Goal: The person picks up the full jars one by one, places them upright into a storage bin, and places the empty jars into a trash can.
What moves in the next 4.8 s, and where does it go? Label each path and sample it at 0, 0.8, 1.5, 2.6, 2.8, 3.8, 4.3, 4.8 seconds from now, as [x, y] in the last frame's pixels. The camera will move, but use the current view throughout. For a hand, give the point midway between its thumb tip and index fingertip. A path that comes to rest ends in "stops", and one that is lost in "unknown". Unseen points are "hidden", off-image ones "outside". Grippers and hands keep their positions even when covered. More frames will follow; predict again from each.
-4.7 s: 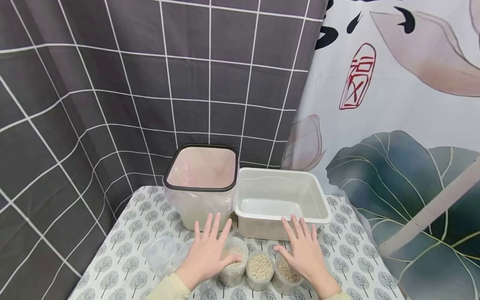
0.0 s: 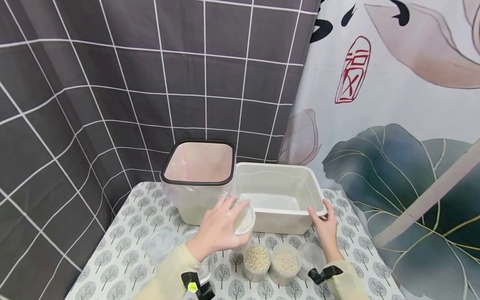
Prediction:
clear plastic jar of pale grains: [241, 225] [250, 190] [257, 179] [256, 195] stops
left hand: [252, 218] [261, 185] [267, 173] [264, 193] [262, 196] [267, 206] [269, 238] [264, 254]

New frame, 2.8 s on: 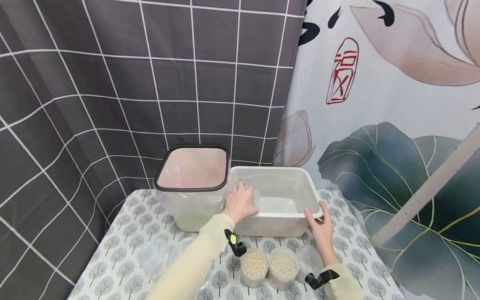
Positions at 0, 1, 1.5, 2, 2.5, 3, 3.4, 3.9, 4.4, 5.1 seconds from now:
clear plastic jar of soybeans: [253, 268] [253, 268] [253, 268] [253, 268] [256, 265] [256, 264] [253, 259] [250, 245] [256, 229] [268, 202]
left hand: [257, 199] [261, 209] [264, 241] [260, 258] [261, 263] [260, 262] [258, 256] [257, 241] [263, 225] [274, 197]

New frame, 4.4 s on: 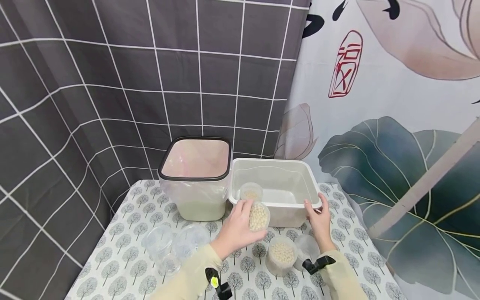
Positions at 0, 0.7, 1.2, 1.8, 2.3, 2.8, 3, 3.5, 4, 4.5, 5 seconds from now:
clear plastic jar of soybeans: [257, 218] [269, 193] [276, 184] [276, 181] [278, 184] [281, 188] [280, 191] [279, 194] [275, 195] stops
left hand: [264, 215] [275, 188] [281, 180] [282, 178] [284, 180] [286, 184] [285, 188] [284, 191] [283, 192] [284, 191] [286, 198]

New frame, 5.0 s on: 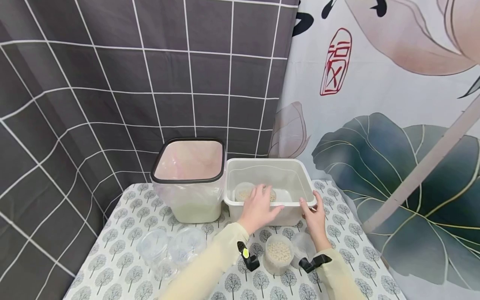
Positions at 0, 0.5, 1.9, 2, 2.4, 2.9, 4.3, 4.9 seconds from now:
clear plastic jar of pale beans: [278, 254] [278, 254] [280, 254] [281, 253] [281, 253] [281, 253] [281, 231] [285, 216]
left hand: [281, 197] [286, 213] [289, 254] [289, 254] [289, 253] [288, 253] [290, 231] [293, 215]

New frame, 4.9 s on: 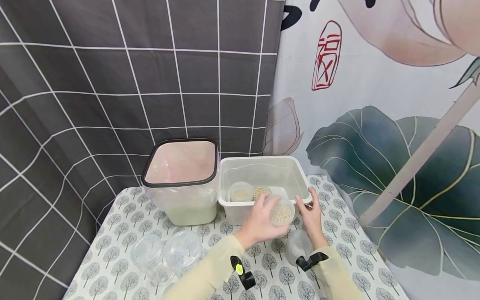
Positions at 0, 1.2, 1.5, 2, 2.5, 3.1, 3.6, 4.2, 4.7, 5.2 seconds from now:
clear plastic jar of pale beans: [281, 215] [291, 183] [288, 181] [287, 179] [289, 183] [292, 189] [287, 194] hidden hidden hidden
left hand: [289, 213] [299, 181] [297, 178] [295, 175] [298, 182] [301, 187] [297, 191] [289, 190] [286, 191] [281, 190]

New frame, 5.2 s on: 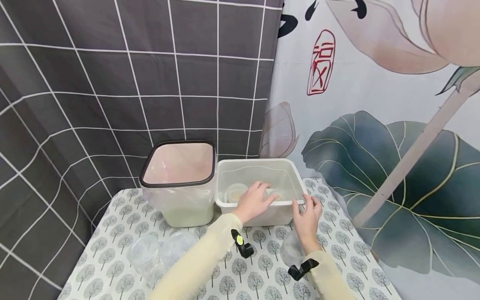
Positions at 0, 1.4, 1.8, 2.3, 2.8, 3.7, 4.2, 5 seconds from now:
left hand: [278, 191] [245, 193] [233, 193] [211, 190] [185, 187] [158, 179] stops
right hand: [303, 199] [302, 224] [307, 232] [308, 239] [310, 244] [304, 250] [301, 251] [297, 249]

